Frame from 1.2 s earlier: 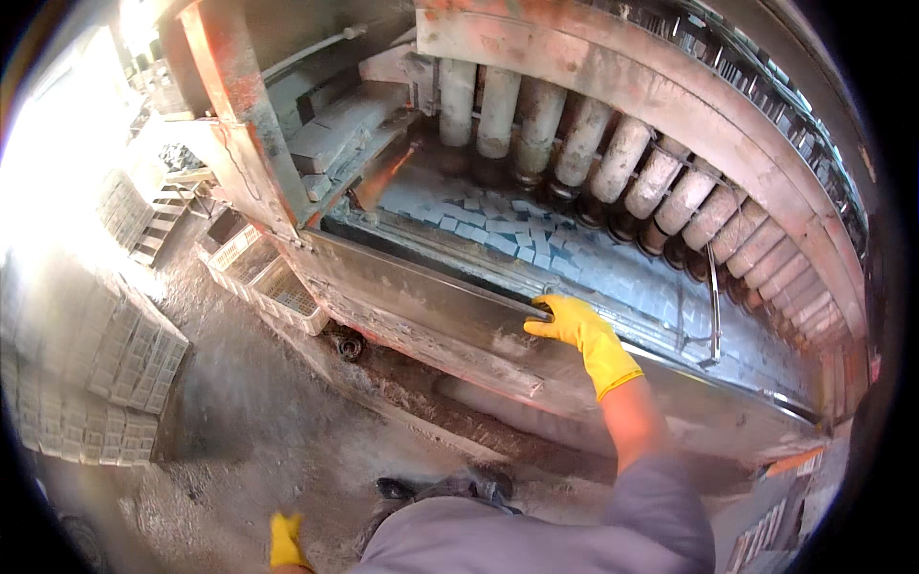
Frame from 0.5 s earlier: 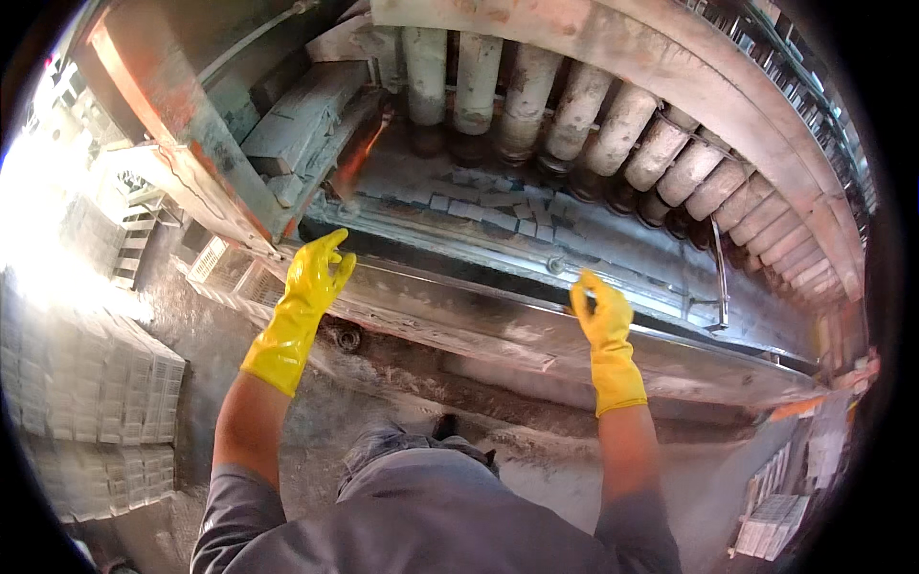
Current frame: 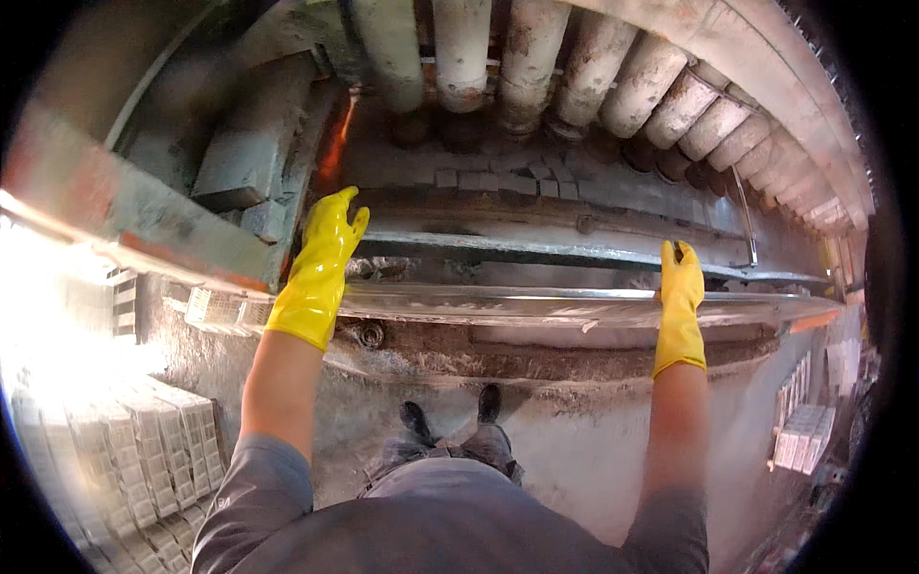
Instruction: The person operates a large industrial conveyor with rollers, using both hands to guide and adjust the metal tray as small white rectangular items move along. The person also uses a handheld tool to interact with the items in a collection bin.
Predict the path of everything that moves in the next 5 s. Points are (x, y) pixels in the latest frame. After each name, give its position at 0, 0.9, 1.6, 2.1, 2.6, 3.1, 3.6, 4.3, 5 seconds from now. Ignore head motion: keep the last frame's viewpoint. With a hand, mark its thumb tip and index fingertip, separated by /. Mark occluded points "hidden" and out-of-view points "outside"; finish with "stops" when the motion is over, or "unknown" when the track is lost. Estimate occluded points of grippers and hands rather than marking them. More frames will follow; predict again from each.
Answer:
long metal tray: (546, 212) (547, 207) (567, 222) (544, 209) (549, 212) stops
left hand: (362, 209)/(351, 189) (346, 187)/(342, 182) (345, 180)/(337, 177) (347, 186)/(339, 183) (345, 198)/(338, 197) (346, 203)/(340, 201) (343, 211)/(337, 209) stops
right hand: (666, 242)/(678, 244) (658, 232)/(666, 243) (654, 221)/(663, 235) (661, 232)/(665, 247) (664, 252)/(666, 262) (666, 262)/(671, 271) stops

